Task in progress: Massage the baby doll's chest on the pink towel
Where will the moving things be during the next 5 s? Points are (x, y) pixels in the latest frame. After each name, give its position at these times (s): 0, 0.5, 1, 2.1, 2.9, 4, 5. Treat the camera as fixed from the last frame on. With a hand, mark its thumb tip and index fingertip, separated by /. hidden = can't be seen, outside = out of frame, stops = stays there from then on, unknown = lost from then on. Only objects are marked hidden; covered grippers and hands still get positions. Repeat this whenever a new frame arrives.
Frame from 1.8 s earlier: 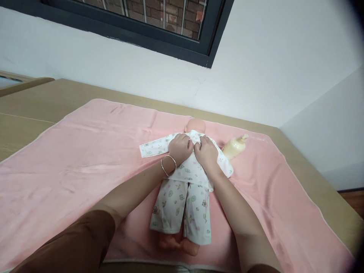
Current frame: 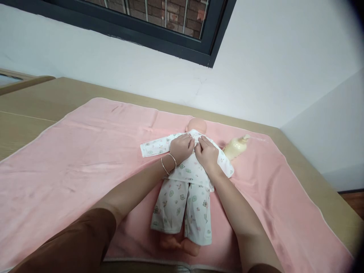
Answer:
left hand: (193, 139)/(193, 140) (192, 139)/(195, 136) (190, 138)/(193, 140) (187, 136)/(191, 131) (188, 136)/(192, 131) (195, 135)/(191, 124) (214, 139)/(228, 144)
right hand: (199, 143)/(197, 138) (196, 143)/(197, 135) (200, 144)/(197, 141) (190, 148)/(188, 137) (196, 145)/(198, 133) (202, 140)/(200, 127) (232, 134)/(236, 126)

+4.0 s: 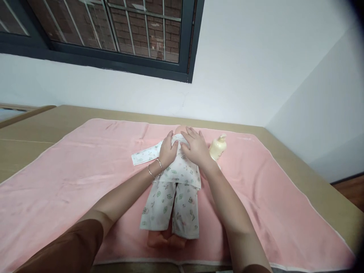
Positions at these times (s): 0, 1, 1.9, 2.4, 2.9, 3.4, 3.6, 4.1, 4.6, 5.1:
left hand: (178, 140)/(175, 132) (191, 141)/(205, 144) (166, 129)/(189, 130) unknown
right hand: (182, 143)/(181, 132) (210, 135)/(214, 129) (146, 179)/(160, 140) (174, 193)/(179, 151) (167, 186)/(171, 148) (143, 201)/(143, 166) (146, 199)/(142, 163) (177, 166)/(177, 132) (152, 180)/(156, 146) (162, 159)/(161, 149)

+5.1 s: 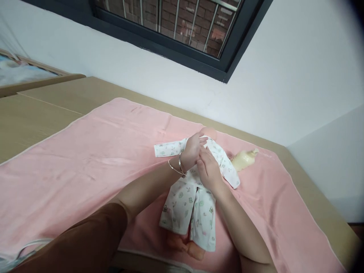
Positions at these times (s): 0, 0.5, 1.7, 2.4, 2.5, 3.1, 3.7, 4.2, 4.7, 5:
left hand: (202, 134)/(206, 135) (200, 142)/(203, 139) (205, 143)/(206, 142) (201, 141)/(204, 140) (201, 142)/(205, 140) (203, 144)/(204, 141) (203, 146)/(203, 145) (206, 149)/(207, 142) stops
right hand: (197, 162)/(193, 149) (203, 153)/(198, 150) (200, 156)/(198, 146) (200, 155)/(198, 146) (206, 151)/(204, 143) (210, 150)/(211, 144) (210, 151)/(209, 150) (210, 152)/(209, 144) (211, 152)/(209, 154) (211, 152)/(211, 146)

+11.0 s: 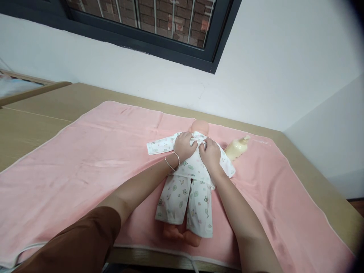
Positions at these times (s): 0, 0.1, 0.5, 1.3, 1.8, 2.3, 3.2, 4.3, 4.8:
left hand: (194, 142)/(194, 140) (194, 141)/(194, 139) (194, 142)/(195, 137) (195, 141)/(196, 135) stops

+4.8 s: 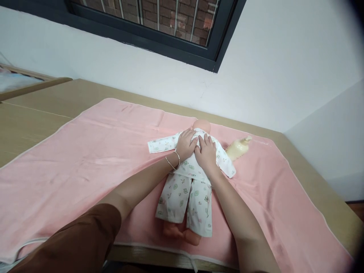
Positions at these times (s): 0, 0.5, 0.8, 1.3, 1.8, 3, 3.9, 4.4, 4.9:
baby doll in white patterned pajamas: (192, 168) (192, 169) (192, 169) (191, 170) (188, 174) (189, 176) stops
left hand: (196, 138)/(198, 132) (197, 139)/(198, 132) (197, 139)/(198, 133) (197, 138)/(197, 136) (191, 132)/(189, 137) (193, 137)/(192, 135) stops
right hand: (197, 146)/(199, 135) (198, 146)/(199, 136) (198, 146)/(199, 136) (196, 147)/(197, 137) (192, 150)/(192, 139) (194, 153)/(194, 143) stops

